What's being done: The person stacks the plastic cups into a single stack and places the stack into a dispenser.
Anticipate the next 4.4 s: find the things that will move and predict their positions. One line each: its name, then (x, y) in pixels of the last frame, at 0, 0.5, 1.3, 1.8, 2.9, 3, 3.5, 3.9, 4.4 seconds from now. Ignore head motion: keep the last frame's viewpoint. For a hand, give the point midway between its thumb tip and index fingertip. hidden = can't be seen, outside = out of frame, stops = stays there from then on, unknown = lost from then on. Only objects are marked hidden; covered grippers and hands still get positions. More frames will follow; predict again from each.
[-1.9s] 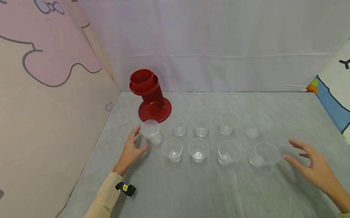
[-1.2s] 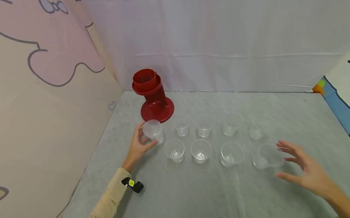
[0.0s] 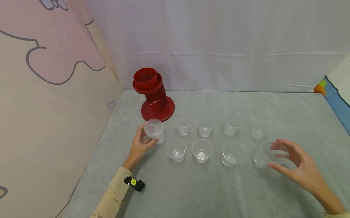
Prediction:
clear plastic cup: (270, 154) (272, 151) (265, 141) (253, 132) (223, 124) (221, 124) (211, 122) (205, 121) (198, 121)
right hand: (272, 152) (274, 149) (265, 139) (254, 131) (224, 121) (222, 121) (211, 120) (205, 119) (196, 119)

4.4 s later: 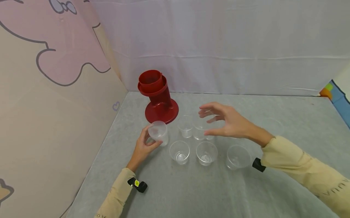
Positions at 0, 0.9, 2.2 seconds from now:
clear plastic cup: (203, 124) (188, 123) (167, 117)
right hand: (201, 121) (186, 121) (165, 116)

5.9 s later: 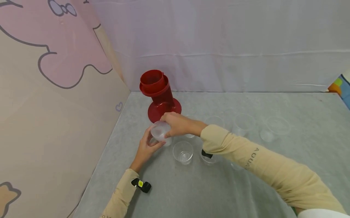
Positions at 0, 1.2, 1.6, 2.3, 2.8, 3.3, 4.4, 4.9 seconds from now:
right hand: (161, 130) (185, 131) (201, 135) (216, 144) (226, 149) (233, 155) (238, 158) (238, 157)

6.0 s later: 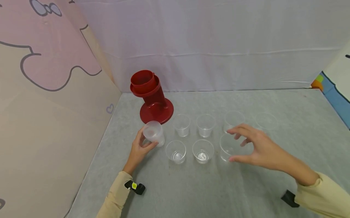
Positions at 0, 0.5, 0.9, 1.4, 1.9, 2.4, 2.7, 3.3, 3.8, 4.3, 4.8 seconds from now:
clear plastic cup: (231, 147) (228, 143) (223, 138) (215, 133) (207, 130) (200, 129) (195, 127) (182, 124) (174, 122) (170, 120) (164, 117)
right hand: (227, 146) (224, 142) (218, 136) (211, 133) (203, 130) (194, 127) (190, 126) (177, 123) (169, 121) (165, 119) (159, 115)

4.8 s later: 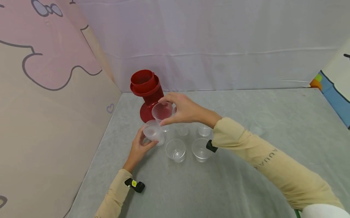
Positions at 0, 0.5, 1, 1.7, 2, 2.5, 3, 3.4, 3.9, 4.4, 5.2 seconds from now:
clear plastic cup: (164, 116) (157, 115) (152, 117) (152, 126) (152, 129) stops
right hand: (158, 114) (150, 113) (143, 116) (145, 125) (147, 127) (148, 129) (152, 127) (160, 127) (170, 133) (179, 143) (189, 150)

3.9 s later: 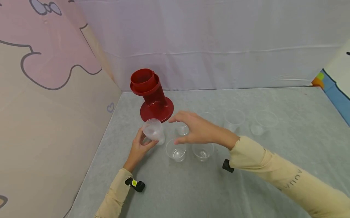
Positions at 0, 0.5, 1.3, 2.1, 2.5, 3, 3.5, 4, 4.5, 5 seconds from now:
clear plastic cup: (203, 150) (203, 150) (203, 150) (201, 149) (201, 148) (200, 146) (199, 143) (196, 139) (191, 134) (184, 130)
right hand: (170, 133) (180, 142) (189, 149) (195, 150) (195, 150) (195, 146) (193, 142) (190, 138) (185, 133) (178, 129)

